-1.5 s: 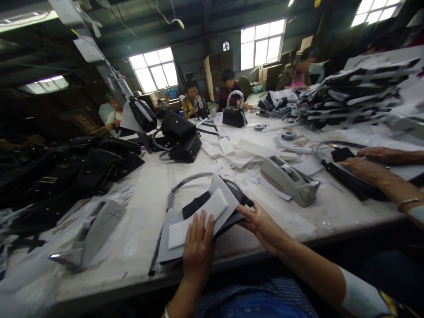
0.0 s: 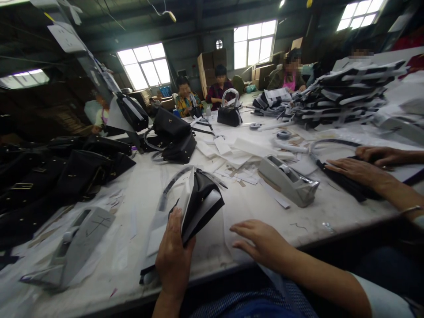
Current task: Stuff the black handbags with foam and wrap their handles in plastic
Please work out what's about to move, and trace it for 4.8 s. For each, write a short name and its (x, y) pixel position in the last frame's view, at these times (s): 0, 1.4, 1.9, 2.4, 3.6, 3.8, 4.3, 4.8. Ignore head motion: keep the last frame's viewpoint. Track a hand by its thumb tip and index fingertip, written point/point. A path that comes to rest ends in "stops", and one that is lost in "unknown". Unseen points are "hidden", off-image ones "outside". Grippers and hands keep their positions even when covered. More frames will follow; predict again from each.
black handbag with white foam padding: (187, 215) (186, 204) (191, 203) (189, 203) (193, 225) stops
translucent plastic wrapping strip: (240, 247) (218, 221) (222, 226) (219, 240) (236, 263) (236, 257) (240, 262) (239, 260)
left hand: (188, 232)/(177, 211) (183, 225)/(169, 207) (186, 225)/(173, 206) (186, 226)/(172, 206) (203, 238)/(209, 224) stops
right hand: (232, 244)/(228, 229) (229, 174)/(230, 177) (224, 200)/(220, 190) (214, 211)/(202, 205) (199, 192)/(203, 192) (201, 192)/(204, 186) (207, 190)/(210, 186) (204, 187)/(207, 184)

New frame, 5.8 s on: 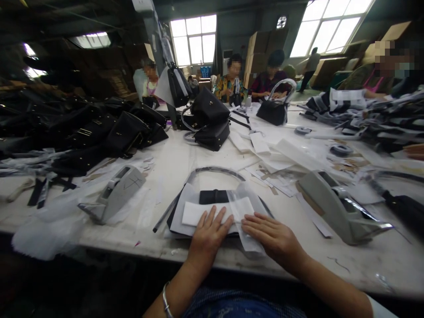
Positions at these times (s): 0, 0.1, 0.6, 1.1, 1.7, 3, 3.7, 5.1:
translucent plastic wrapping strip: (245, 218) (246, 220) (247, 223) (247, 234) (248, 231) (245, 231) (249, 245) (250, 245)
left hand: (223, 229)/(233, 217) (221, 228)/(233, 216) (234, 247)/(242, 225) (235, 240)/(243, 224) (235, 241)/(245, 225) (225, 241)/(242, 220) (231, 237)/(244, 223) (234, 238)/(244, 225)
right hand: (256, 234)/(242, 229) (256, 235)/(242, 230) (260, 241)/(245, 233) (227, 203)/(225, 193) (232, 197)/(234, 195) (246, 251)/(245, 241) (269, 287)/(253, 283) (252, 257)/(243, 230)

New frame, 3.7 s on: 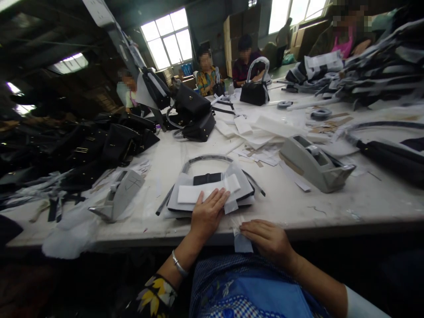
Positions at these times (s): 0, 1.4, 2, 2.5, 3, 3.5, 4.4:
translucent plastic wrapping strip: (234, 208) (234, 207) (235, 211) (239, 222) (239, 224) (236, 218) (231, 193)
left hand: (221, 207)/(230, 192) (222, 206)/(230, 194) (217, 205)/(228, 193) (229, 212)/(231, 194) (227, 205)/(232, 195) stops
right hand: (254, 236)/(240, 235) (235, 214)/(226, 196) (240, 214)/(232, 212) (240, 209)/(233, 209) (253, 255)/(243, 229) (247, 242)/(233, 239) (227, 187)/(226, 188)

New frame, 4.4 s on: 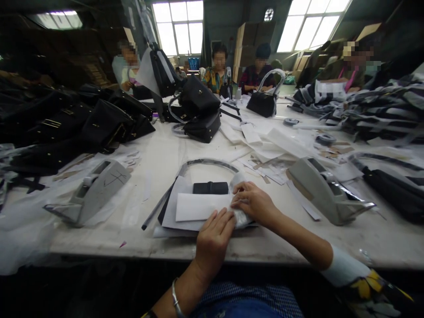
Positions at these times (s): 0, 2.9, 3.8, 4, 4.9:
black handbag with white foam padding: (207, 206) (213, 202) (217, 205) (209, 208) (208, 208)
translucent plastic wrapping strip: (239, 212) (245, 204) (247, 205) (244, 207) (241, 207)
piece of clear tape: hidden (402, 217) (399, 247) (340, 238) (235, 205)
left hand: (231, 226)/(237, 218) (224, 225)/(244, 217) (227, 226)/(244, 214) (225, 227)/(239, 211) (233, 227)/(239, 216)
right hand: (234, 203)/(233, 205) (411, 210)/(403, 217) outside/(396, 247) (343, 242)/(334, 236) (235, 201)/(233, 200)

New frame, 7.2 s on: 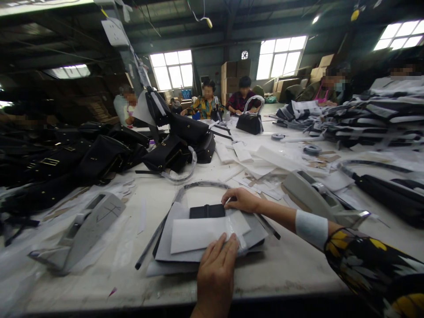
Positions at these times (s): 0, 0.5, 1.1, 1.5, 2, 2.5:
left hand: (228, 253)/(238, 240) (229, 252)/(239, 240) (227, 253)/(238, 240) (227, 252)/(238, 238) (203, 253)/(216, 235) (188, 252)/(211, 235)
right hand: (226, 207)/(223, 205) (227, 205)/(225, 206) (225, 201)/(222, 200) (228, 219)/(221, 209) (251, 263)/(236, 243) (285, 278)/(273, 263)

